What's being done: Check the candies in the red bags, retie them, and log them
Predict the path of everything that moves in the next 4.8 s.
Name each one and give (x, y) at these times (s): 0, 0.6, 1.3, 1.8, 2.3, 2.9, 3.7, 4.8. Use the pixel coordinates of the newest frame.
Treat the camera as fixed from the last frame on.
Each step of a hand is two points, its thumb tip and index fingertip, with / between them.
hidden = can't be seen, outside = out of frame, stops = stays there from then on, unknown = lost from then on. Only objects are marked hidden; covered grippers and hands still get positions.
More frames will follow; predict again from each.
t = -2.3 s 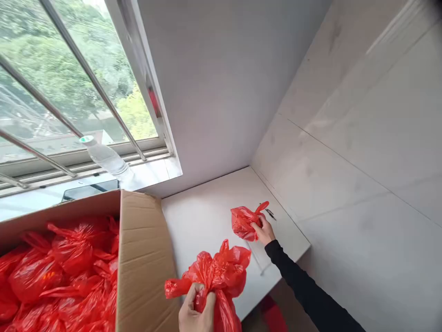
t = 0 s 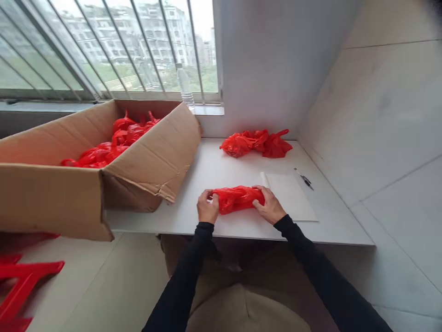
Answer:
red plastic candy bag: (236, 198) (233, 202) (235, 187) (237, 182) (240, 188) (231, 193) (233, 197) (228, 189)
left hand: (220, 193)/(217, 192) (222, 197)/(220, 194) (220, 183)/(220, 183) (217, 180)/(215, 180) (237, 203)/(221, 179) (213, 200)/(206, 198) (221, 199)/(222, 195) (230, 198)/(224, 187)
right hand: (256, 199)/(253, 189) (249, 197)/(251, 193) (257, 182)/(257, 182) (257, 190)/(256, 175) (245, 205)/(245, 207) (244, 204)/(241, 205) (252, 191)/(251, 183) (243, 183)/(244, 183)

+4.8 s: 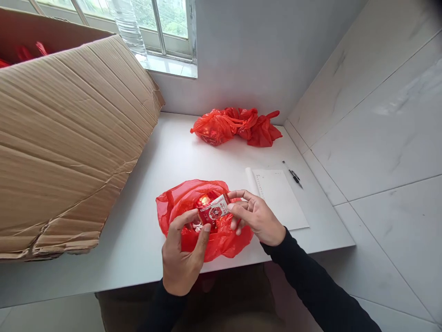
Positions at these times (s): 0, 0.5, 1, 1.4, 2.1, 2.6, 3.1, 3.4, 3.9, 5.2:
red plastic candy bag: (202, 219) (202, 219) (202, 219) (202, 219) (202, 219) (202, 219) (199, 224) (212, 227) (209, 225) (214, 226)
red and white candy packet: (213, 209) (206, 222) (209, 219) (210, 218) (207, 230) (207, 230) (211, 209) (230, 204) hidden hidden
dark red and gold candy packet: (205, 226) (205, 226) (205, 226) (205, 226) (205, 226) (205, 226) (205, 226) (205, 226) (206, 222) (216, 228)
left hand: (205, 227)/(195, 211) (199, 214)/(203, 206) (199, 219)/(198, 209) (199, 219)/(198, 202) (199, 217)/(199, 221) (199, 216)/(200, 221) (225, 270)/(238, 250) (214, 261)/(225, 237) (208, 255)/(214, 235) (200, 235)/(204, 231)
right hand: (227, 205)/(227, 199) (215, 228)/(214, 230) (216, 218)/(217, 220) (216, 219)/(217, 220) (214, 226)/(210, 227) (212, 229)/(207, 228) (220, 211)/(214, 206) (234, 203)/(236, 205) (216, 206)/(214, 208) (231, 213)/(227, 208)

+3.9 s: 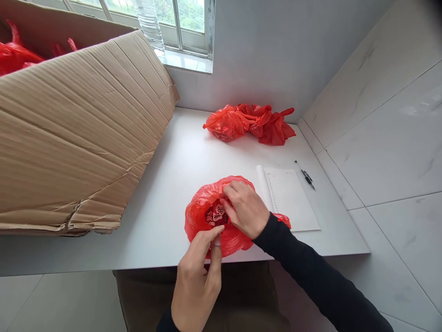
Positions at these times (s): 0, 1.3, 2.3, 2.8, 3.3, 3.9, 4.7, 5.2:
red plastic candy bag: (220, 217) (225, 218) (231, 228) (234, 231) (249, 253) (230, 218) (195, 238) (209, 241)
dark red and gold candy packet: (217, 214) (227, 220) (222, 224) (222, 224) hidden hidden hidden hidden
left hand: (218, 245)/(225, 227) (212, 225)/(215, 222) (207, 215)/(198, 213) (196, 205)/(192, 206) (227, 189)/(221, 215) (189, 134)/(211, 158) (186, 165)/(211, 180) (180, 209)/(211, 198)
right hand: (226, 199)/(224, 202) (243, 206)/(239, 202) (251, 238)/(245, 226) (289, 244)/(276, 232) (257, 207)/(245, 183) (321, 120)/(308, 99) (229, 209)/(229, 202) (212, 177)/(191, 185)

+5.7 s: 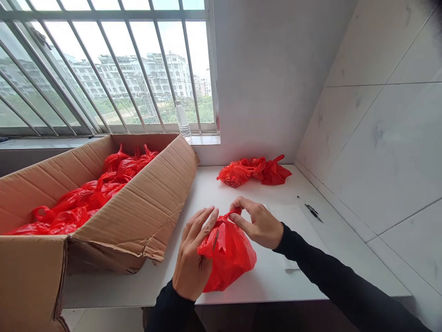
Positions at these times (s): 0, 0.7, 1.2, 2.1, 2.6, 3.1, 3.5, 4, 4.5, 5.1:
red plastic candy bag: (228, 254) (216, 238) (56, 164) hidden hidden hidden hidden hidden hidden hidden
red plastic candy bag: (233, 174) (233, 174) (233, 174) (233, 169) (242, 198) (245, 199) (245, 197) (237, 205) (240, 204) (242, 211)
left hand: (209, 238)/(216, 213) (203, 222)/(207, 222) (52, 131)/(44, 142) (223, 193)/(222, 193) (233, 200)/(233, 199) (229, 197)/(224, 195) (225, 196)/(213, 188) (217, 202)/(216, 202) (225, 209)/(219, 210) (227, 209)/(223, 207)
right hand: (235, 215)/(235, 215) (259, 221)/(257, 217) unknown

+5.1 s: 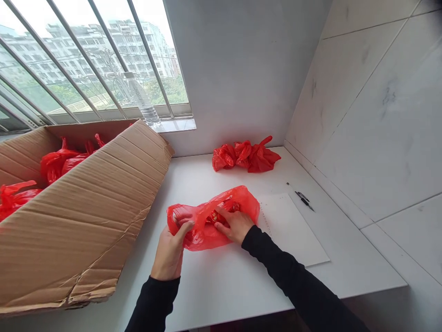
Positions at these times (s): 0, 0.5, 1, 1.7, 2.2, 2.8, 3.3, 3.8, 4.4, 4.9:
red plastic candy bag: (215, 219) (214, 220) (212, 224) (212, 223) (209, 222) (214, 221) (213, 222) (212, 226) (211, 227) (215, 224)
red candy packet with white round print: hidden hidden hidden hidden hidden hidden hidden (213, 212) (210, 224) (211, 228)
left hand: (195, 220)/(192, 215) (186, 213)/(186, 214) (184, 216)/(182, 220) (188, 216)/(189, 219) stops
right hand: (217, 221)/(217, 209) (221, 220)/(225, 222) (219, 229)/(226, 230) (231, 212)/(237, 211) (232, 203)/(233, 193) (215, 229)/(211, 217) (211, 231)/(207, 218) (220, 206)/(218, 211) (222, 206)/(217, 212) (232, 213)/(231, 209)

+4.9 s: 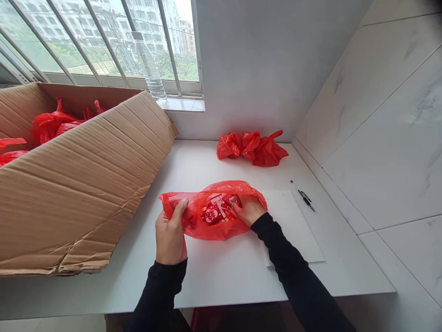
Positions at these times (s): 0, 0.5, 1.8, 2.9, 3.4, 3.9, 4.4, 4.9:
red plastic candy bag: (218, 210) (218, 209) (219, 212) (211, 219) outside outside (197, 284) (210, 273)
left hand: (189, 198)/(189, 203) (192, 198)/(192, 205) (190, 200)/(189, 213) (178, 218)/(175, 213) (188, 233)/(182, 230) (188, 248)/(193, 271) (195, 257)/(208, 252) (189, 232)/(204, 209)
right hand: (232, 202)/(231, 199) (224, 203)/(220, 201) (219, 204)/(217, 206) (253, 202)/(243, 199) (230, 243)/(219, 252) (200, 234)/(189, 233) (201, 265)/(195, 209) (213, 218)/(211, 221)

